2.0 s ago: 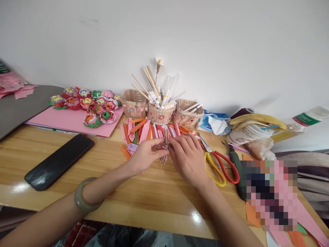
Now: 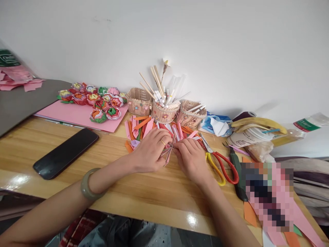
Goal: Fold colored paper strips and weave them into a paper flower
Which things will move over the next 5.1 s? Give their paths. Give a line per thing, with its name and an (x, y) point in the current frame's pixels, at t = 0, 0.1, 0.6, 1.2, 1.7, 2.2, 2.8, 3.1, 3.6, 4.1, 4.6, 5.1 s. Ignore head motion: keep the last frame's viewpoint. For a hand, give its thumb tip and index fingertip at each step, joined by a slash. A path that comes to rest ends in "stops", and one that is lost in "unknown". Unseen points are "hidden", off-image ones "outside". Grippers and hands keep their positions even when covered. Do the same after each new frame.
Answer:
tied bundle of folded white and pink paper strips: (172, 148) (171, 148) (171, 147) (172, 150) (173, 146) (171, 129) (174, 143) (172, 145) (168, 139) (172, 147) (173, 149) (174, 155)
left hand: (164, 155)/(173, 145) (166, 153)/(171, 146) (167, 146)/(169, 148) (169, 149)/(170, 150) (168, 145)/(169, 145) (164, 134)/(168, 129) (167, 139)/(171, 140) (166, 133)/(169, 133) (171, 140)/(166, 137) (168, 144)/(170, 128) (173, 152)/(172, 148) (175, 163)/(174, 153)
right hand: (174, 148)/(173, 148) (175, 148)/(173, 148) (174, 149)/(172, 148) (178, 151)/(174, 152) (178, 148)/(177, 148) (220, 134)/(226, 126) (182, 141)/(180, 131) (181, 145)/(179, 134) (168, 153)/(178, 134) (176, 151)/(172, 148) (179, 145)/(179, 149) (183, 148)/(181, 152)

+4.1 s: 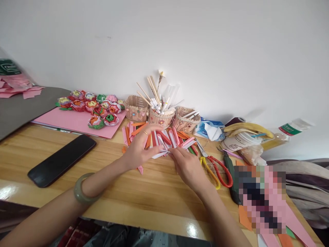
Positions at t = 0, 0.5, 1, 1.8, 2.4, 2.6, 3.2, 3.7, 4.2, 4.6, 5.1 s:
tied bundle of folded white and pink paper strips: (168, 152) (169, 154) (169, 159) (167, 161) (167, 156) (167, 156) (166, 156) (168, 160) (169, 147) (163, 153) (161, 154)
left hand: (163, 149)/(165, 134) (168, 156)/(168, 153) (170, 167)/(169, 158) (168, 167)/(164, 161) (165, 160)/(166, 164) (165, 160)/(165, 164) (166, 159)/(164, 165) (168, 154)/(171, 164) (164, 142)/(163, 143) (164, 143)/(162, 145) (164, 143)/(164, 145)
right hand: (172, 155)/(168, 152) (174, 150)/(174, 154) (177, 153)/(175, 157) (172, 154)/(171, 159) (170, 151)/(171, 155) (169, 151)/(170, 156) (168, 152)/(169, 157) (175, 154)/(174, 157) (173, 152)/(175, 151) (160, 165)/(167, 159) (160, 162)/(165, 161)

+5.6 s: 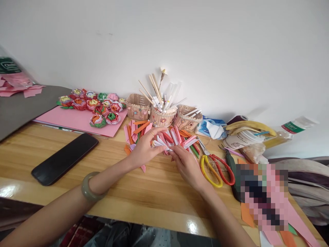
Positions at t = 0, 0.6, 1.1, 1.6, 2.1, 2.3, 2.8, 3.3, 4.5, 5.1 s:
tied bundle of folded white and pink paper strips: (168, 148) (168, 152) (167, 152) (171, 158) (173, 163) (172, 165) (171, 157) (170, 158) (164, 150) (162, 151)
left hand: (166, 146)/(169, 134) (164, 153)/(165, 150) (163, 149)/(168, 152) (169, 156)/(168, 159) (172, 166)/(171, 162) (172, 167)/(169, 164) (170, 161)/(172, 158) (167, 159)/(169, 157) (166, 139)/(168, 140) (165, 137)/(167, 138)
right hand: (170, 152)/(166, 154) (170, 155)/(170, 154) (173, 155)/(172, 152) (177, 159)/(174, 158) (179, 162)/(177, 161) (178, 163)/(175, 162) (175, 157)/(174, 157) (174, 158)/(174, 158) (161, 160)/(163, 164) (166, 157)/(168, 141)

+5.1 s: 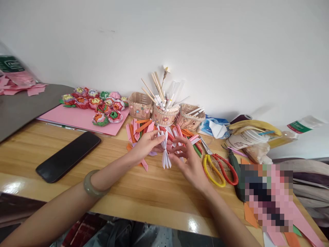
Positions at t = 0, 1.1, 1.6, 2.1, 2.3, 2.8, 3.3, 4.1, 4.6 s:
tied bundle of folded white and pink paper strips: (165, 150) (171, 150) (169, 150) (170, 153) (170, 153) (168, 155) (172, 155) (169, 155) (169, 151)
left hand: (168, 136)/(170, 137) (169, 150)/(177, 144) (167, 152)/(170, 149) (169, 157)/(174, 152) (169, 157)/(172, 152) (167, 159)/(170, 154) (174, 152)/(171, 153) (170, 155)/(174, 152) (171, 152)/(173, 145)
right hand: (169, 156)/(171, 140) (176, 155)/(170, 150) (174, 154)/(173, 154) (178, 150)/(178, 154) (177, 151)/(178, 155) (176, 153)/(176, 156) (179, 154)/(180, 157) (175, 154)/(173, 152) (168, 162)/(171, 137)

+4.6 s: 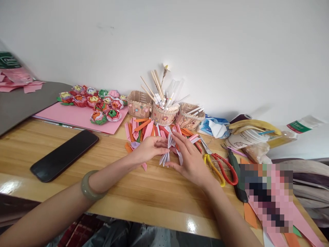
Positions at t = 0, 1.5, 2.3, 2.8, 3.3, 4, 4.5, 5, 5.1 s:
tied bundle of folded white and pink paper strips: (169, 150) (173, 147) (169, 144) (170, 144) (168, 150) (172, 149) stops
left hand: (170, 151)/(173, 144) (168, 150)/(173, 146) (168, 144)/(170, 144) (168, 140)/(169, 135) (171, 145)/(171, 142) (172, 150)/(174, 147) (170, 151)/(174, 150) stops
right hand: (167, 161)/(171, 136) (177, 151)/(174, 151) (177, 150)/(174, 147) (178, 149)/(176, 143) (177, 149)/(174, 140) (177, 154)/(174, 147) (178, 154)/(175, 150) stops

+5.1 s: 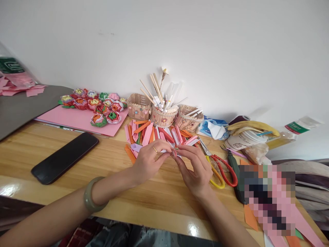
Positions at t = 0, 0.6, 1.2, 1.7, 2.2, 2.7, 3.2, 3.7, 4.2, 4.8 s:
tied bundle of folded white and pink paper strips: (173, 152) (172, 155) (172, 155) (172, 155) (173, 156) (174, 156) (173, 154) (174, 156) (173, 160) (173, 164)
left hand: (168, 153)/(172, 152) (169, 154)/(177, 152) (170, 154)/(177, 154) (170, 154)/(176, 153) (169, 154)/(176, 155) (170, 154)/(175, 151) (172, 155)/(173, 152) (172, 156)/(174, 154) (174, 159)/(170, 157) (173, 155)/(171, 156)
right hand: (176, 157)/(175, 152) (175, 158)/(174, 155) (175, 158)/(175, 156) (176, 158)/(174, 155) (174, 158)/(175, 157) (175, 157)/(180, 157) (175, 158)/(180, 155) (175, 158)/(181, 156) (174, 160)/(179, 159) (174, 155)/(176, 154)

